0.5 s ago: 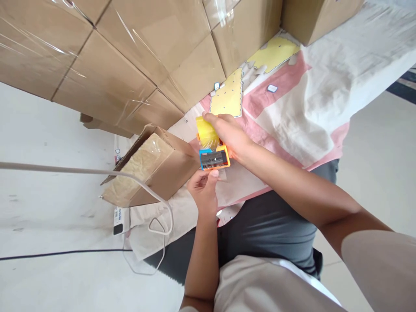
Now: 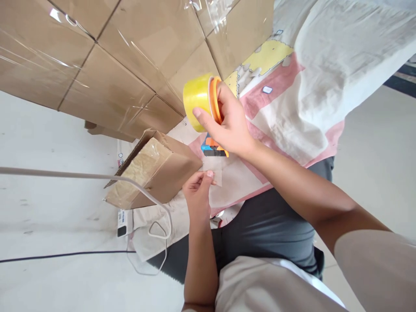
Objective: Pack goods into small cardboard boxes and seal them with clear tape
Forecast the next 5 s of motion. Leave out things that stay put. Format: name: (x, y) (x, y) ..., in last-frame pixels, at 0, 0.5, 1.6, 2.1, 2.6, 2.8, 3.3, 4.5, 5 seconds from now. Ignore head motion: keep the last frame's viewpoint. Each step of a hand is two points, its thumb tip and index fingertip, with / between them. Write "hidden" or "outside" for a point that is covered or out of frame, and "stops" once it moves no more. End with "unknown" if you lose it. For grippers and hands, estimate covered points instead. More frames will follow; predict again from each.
orange and blue tape dispenser with yellowish roll: (205, 117) (206, 136) (206, 144) (208, 144) (207, 143) (208, 143) (207, 142) (222, 108) (230, 110)
strip of clear tape: hidden hidden hidden hidden hidden hidden (213, 175) (212, 176) (182, 184)
left hand: (211, 171)/(213, 182) (209, 171)/(213, 176) (202, 173)/(211, 178) (204, 172)/(213, 178) (204, 170)/(210, 184) (205, 170)/(210, 185) (214, 170)/(215, 175) (205, 174)/(206, 167) (174, 184)/(171, 177)
right hand: (192, 106)/(210, 109) (194, 97)/(202, 114) (197, 103)/(202, 121) (198, 104)/(203, 120) (199, 102)/(204, 119) (199, 105)/(204, 120) (198, 100)/(204, 118) (218, 94)/(225, 98) (223, 104)/(229, 102)

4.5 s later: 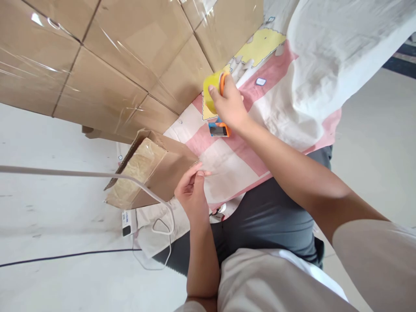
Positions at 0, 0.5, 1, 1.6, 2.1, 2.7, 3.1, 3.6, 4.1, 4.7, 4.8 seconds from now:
orange and blue tape dispenser with yellowish roll: (215, 104) (224, 106) (236, 101) stops
small cardboard box with taped top: (150, 171) (150, 171) (150, 171) (150, 171) (150, 170) (144, 174) (140, 177) (139, 179) (139, 181) (144, 177) (142, 180)
strip of clear tape: (207, 172) (178, 183) (174, 183) (152, 182) (158, 156) (141, 152) (134, 154) (138, 162) (143, 170) (157, 165) (159, 166)
left hand: (200, 171)/(201, 164) (171, 183)/(167, 176) (165, 183)/(162, 177) (131, 186)/(133, 182) (145, 160)/(136, 144) (165, 166)/(155, 159) (163, 166)/(153, 159) (156, 168)/(152, 163) (137, 178)/(144, 173) (153, 173)/(152, 161) (152, 175)/(152, 162)
right hand: (210, 90)/(217, 93) (216, 100)/(221, 97) (241, 95)/(249, 62) (167, 188)/(167, 191) (164, 154)/(165, 156) (115, 140)/(116, 139) (114, 156)/(118, 153) (124, 167)/(131, 162) (144, 176)/(154, 167) (163, 173)/(170, 169) (164, 170)/(170, 170)

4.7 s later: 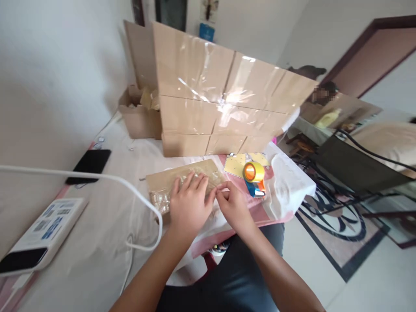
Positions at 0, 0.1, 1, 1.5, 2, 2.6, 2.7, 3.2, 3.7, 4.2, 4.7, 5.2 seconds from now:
small cardboard box with taped top: (184, 185) (183, 186) (192, 191) (193, 190) (193, 193) (193, 193) (192, 193) (193, 190) (192, 188) (190, 190) stops
strip of clear tape: (214, 184) (216, 185) (221, 197) (222, 198) (216, 200) (213, 205) (213, 205) hidden hidden hidden hidden hidden
left hand: (212, 188)/(209, 178) (212, 189)/(210, 179) (210, 188)/(213, 182) (210, 186)/(213, 180) (209, 186)/(213, 179) (212, 188)/(210, 177) (216, 195)/(213, 182) (220, 200)/(217, 186) (225, 206)/(227, 193) (224, 205)/(235, 195) (226, 214)/(237, 201) (235, 239)/(244, 235)
right hand: (216, 192)/(218, 192) (217, 191)/(217, 193) (224, 199)/(227, 209) (236, 216)/(229, 209) (222, 205)/(219, 215) (214, 210)/(209, 222) (211, 208)/(207, 222) (233, 222)/(229, 229) (260, 221)/(260, 212) (252, 219)/(251, 218) (274, 194)/(273, 201) (261, 175)/(256, 172)

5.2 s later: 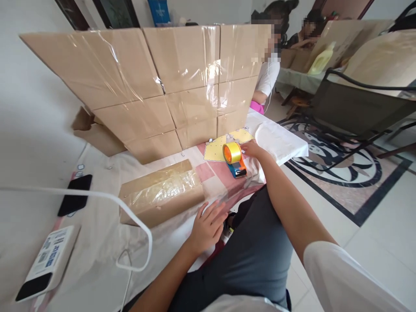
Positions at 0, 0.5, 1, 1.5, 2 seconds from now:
small cardboard box with taped top: (161, 194) (161, 194) (171, 191) stops
small white label with blue border: hidden (239, 139) (202, 174) (198, 179) (197, 181)
left hand: (220, 221)/(228, 216) (214, 217)/(222, 213) (149, 178)/(142, 174) stops
right hand: (245, 151)/(240, 149) (239, 139)/(240, 140) (202, 175)/(204, 173) (197, 183)/(198, 181) (196, 183)/(198, 180)

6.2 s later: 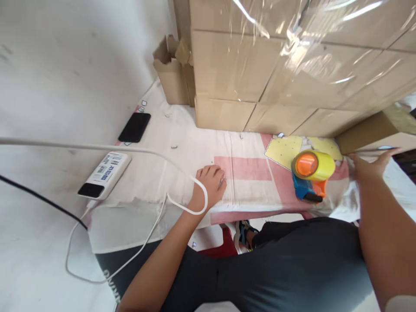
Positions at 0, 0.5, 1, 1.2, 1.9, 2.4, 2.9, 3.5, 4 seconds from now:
small cardboard box with open flaps: (170, 76) (170, 76) (167, 80) (168, 80) (177, 159) (202, 180) (215, 186) (248, 199) (267, 181)
bunch of white printed packets: hidden hidden hidden hidden (171, 158) (216, 179) (226, 188) (244, 175) (158, 135)
left hand: (224, 179)/(224, 176) (225, 181)/(225, 182) (225, 189)/(223, 190) (231, 193)/(229, 191) (182, 208)/(190, 208) (203, 208)/(212, 166) (222, 212)/(222, 184) (223, 192)/(220, 179) (137, 143)/(140, 151)

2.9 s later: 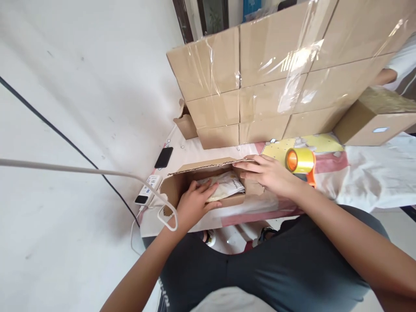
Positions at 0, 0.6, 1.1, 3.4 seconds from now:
small cardboard box with open flaps: (211, 185) (230, 188) (241, 174) (234, 177)
bunch of white printed packets: (221, 186) (227, 173) (174, 158) hidden
left hand: (219, 204)/(218, 184) (207, 182)/(210, 177) (162, 163)/(165, 168) (204, 187)/(204, 198)
right hand: (253, 174)/(240, 176) (267, 182)/(261, 178) (276, 180)/(271, 175) (263, 154)/(251, 133)

